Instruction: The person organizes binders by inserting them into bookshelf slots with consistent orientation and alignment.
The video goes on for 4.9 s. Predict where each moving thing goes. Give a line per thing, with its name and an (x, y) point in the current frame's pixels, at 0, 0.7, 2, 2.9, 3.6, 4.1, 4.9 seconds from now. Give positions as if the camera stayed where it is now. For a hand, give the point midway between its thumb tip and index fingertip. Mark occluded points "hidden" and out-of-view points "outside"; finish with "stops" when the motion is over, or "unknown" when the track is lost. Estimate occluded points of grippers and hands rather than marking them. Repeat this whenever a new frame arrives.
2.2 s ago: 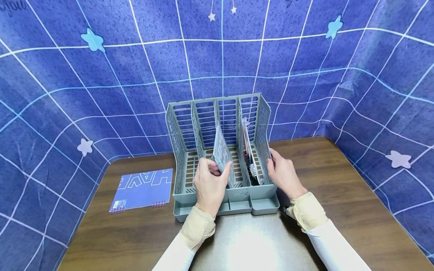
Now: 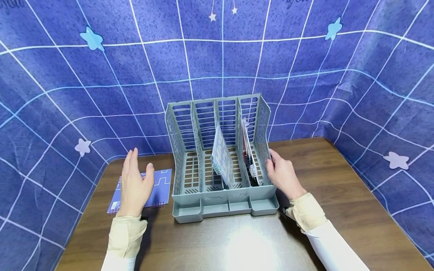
purple spiral binder with white HAVE lettering: (153, 188) (153, 188) (143, 186) (141, 186) (147, 178) (139, 171) (140, 173)
left hand: (138, 156) (159, 187) (159, 199) (153, 197) (136, 187) (126, 180) (106, 176)

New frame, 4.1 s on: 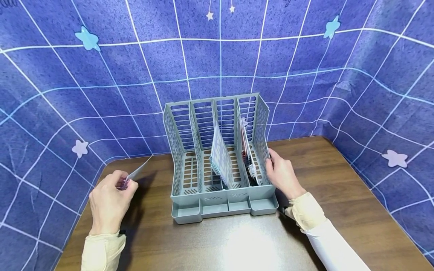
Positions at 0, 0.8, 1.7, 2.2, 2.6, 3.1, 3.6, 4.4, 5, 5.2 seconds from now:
purple spiral binder with white HAVE lettering: (134, 175) (133, 175) (134, 153) (146, 142) (165, 140) (192, 142) (203, 143) (225, 145) (227, 146) (229, 149)
left hand: (124, 181) (103, 178) (82, 183) (97, 179) (119, 176) (150, 169) (168, 161) (209, 154) (218, 157) (220, 159)

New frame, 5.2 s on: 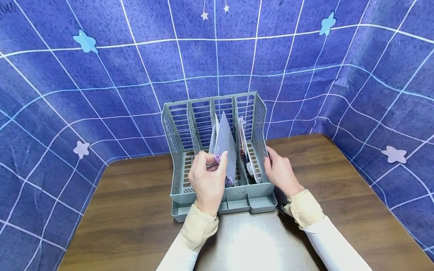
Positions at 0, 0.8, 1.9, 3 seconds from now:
left hand: (217, 157) (221, 160) (224, 165) (219, 166)

